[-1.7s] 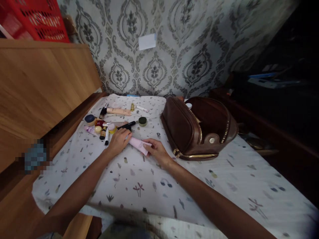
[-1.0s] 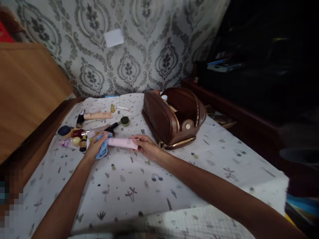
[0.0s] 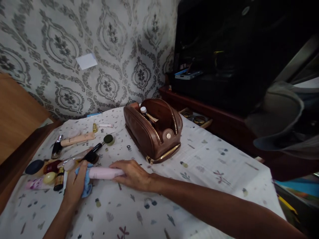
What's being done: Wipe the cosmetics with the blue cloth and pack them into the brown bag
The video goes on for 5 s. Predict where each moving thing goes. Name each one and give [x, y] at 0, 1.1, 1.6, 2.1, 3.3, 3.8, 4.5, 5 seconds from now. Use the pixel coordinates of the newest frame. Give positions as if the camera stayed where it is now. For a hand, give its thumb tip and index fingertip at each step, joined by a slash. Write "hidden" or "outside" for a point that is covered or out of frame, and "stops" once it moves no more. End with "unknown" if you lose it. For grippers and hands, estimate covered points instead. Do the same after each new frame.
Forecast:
pink cosmetic tube: [106, 173] [103, 175] [103, 182] [101, 182] [104, 182] [107, 173] [88, 180] [95, 164]
blue cloth: [86, 183] [84, 179] [82, 181] [87, 180] [92, 182] [99, 178] [65, 184] [101, 182]
left hand: [87, 161]/[90, 169] [82, 161]/[89, 169] [77, 160]/[88, 167] [78, 158]/[91, 166] [103, 175]/[102, 178] [109, 176]/[100, 181] [66, 161]/[64, 174] [82, 162]/[98, 161]
right hand: [114, 180]/[108, 169] [112, 181]/[109, 173] [103, 185]/[103, 182] [101, 187]/[103, 185] [109, 165]/[114, 162] [109, 165]/[114, 162] [104, 186]/[107, 177] [108, 174]/[109, 171]

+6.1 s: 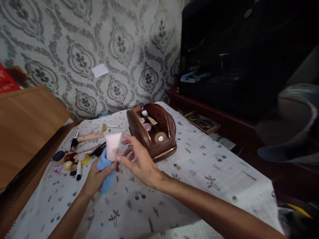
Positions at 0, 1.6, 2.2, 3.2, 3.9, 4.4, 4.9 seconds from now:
pink cosmetic tube: [113, 147] [166, 160] [181, 110] [147, 117] [143, 116] [141, 115] [138, 115]
blue cloth: [106, 171] [130, 161] [143, 145] stops
left hand: [117, 163]/[115, 161] [138, 158]/[140, 156] [139, 143]/[149, 131] [139, 144]/[149, 133] [139, 145]/[148, 134] stops

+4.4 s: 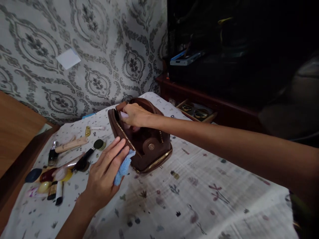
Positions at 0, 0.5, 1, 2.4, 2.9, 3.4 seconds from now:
pink cosmetic tube: [124, 116] [119, 116] [123, 116] [119, 116] [125, 120] [128, 126]
right hand: [124, 121]/[123, 121] [121, 121]/[117, 120] [120, 120]/[119, 113] [125, 120]/[120, 118] [131, 124]/[123, 117] [130, 133]/[128, 132]

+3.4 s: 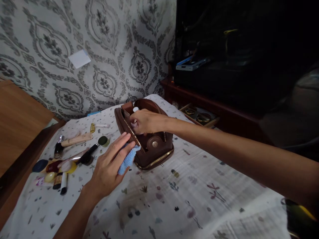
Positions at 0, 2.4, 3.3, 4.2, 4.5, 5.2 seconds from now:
pink cosmetic tube: [134, 124] hidden hidden [149, 145] stops
blue cloth: [128, 160] outside [29, 172] [81, 182] [81, 180] [86, 182]
small jar with yellow lid: [69, 167] [69, 167] [69, 167] [103, 166] [104, 166] [107, 168]
left hand: [128, 158]/[135, 143] outside [36, 168]/[40, 170] [83, 173]/[85, 172] [85, 171]/[85, 174] [88, 169]/[91, 171]
right hand: [136, 131]/[134, 130] [102, 220]/[104, 217] [83, 192]/[93, 189] [84, 182]/[89, 176] [87, 178]/[92, 171] [97, 183]/[95, 170]

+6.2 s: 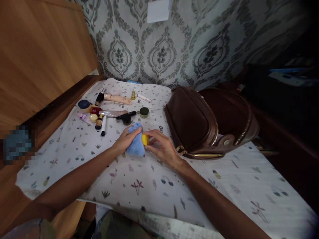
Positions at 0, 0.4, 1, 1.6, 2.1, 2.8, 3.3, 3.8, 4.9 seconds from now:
blue cloth: [136, 142] [134, 140] [136, 153] [138, 139] [137, 142] [136, 146] [136, 146] [136, 146] [132, 152]
small jar with yellow lid: [145, 139] [146, 134] [149, 134] [149, 137] [147, 138] [148, 140] [147, 138] [144, 144] [143, 143]
left hand: [142, 127]/[139, 132] [143, 129]/[141, 129] [151, 141]/[149, 137] [148, 139]/[144, 129] [146, 136]/[140, 140] [147, 134]/[141, 141] [145, 133]/[142, 140] [144, 134]/[142, 141] [144, 127]/[142, 138]
right hand: [145, 145]/[142, 134] [146, 140]/[149, 129] [147, 140]/[150, 129] [145, 142]/[148, 134] [144, 144]/[146, 132] [144, 146]/[148, 138] [141, 146]/[146, 137] [145, 142]/[144, 149] [137, 155]/[139, 136]

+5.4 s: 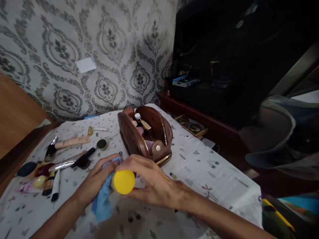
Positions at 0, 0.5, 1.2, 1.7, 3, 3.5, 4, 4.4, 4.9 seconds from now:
pink cosmetic tube: [149, 145] [149, 142] [149, 138] [133, 127] hidden [130, 126] [131, 125] [133, 125] [130, 125]
blue cloth: [104, 198] [127, 162] [146, 133] [115, 130] hidden [114, 131] [115, 131] [117, 129] [113, 129]
small jar with yellow lid: [123, 182] [168, 184] [199, 160] [158, 122] [137, 137] stops
left hand: [120, 158]/[123, 158] [148, 137]/[152, 140] [145, 137]/[147, 139] [130, 124]/[128, 122] unknown
right hand: [119, 197]/[114, 174] [165, 203]/[164, 174] [191, 174]/[191, 153] [156, 128]/[150, 117] [139, 137]/[137, 136] stops

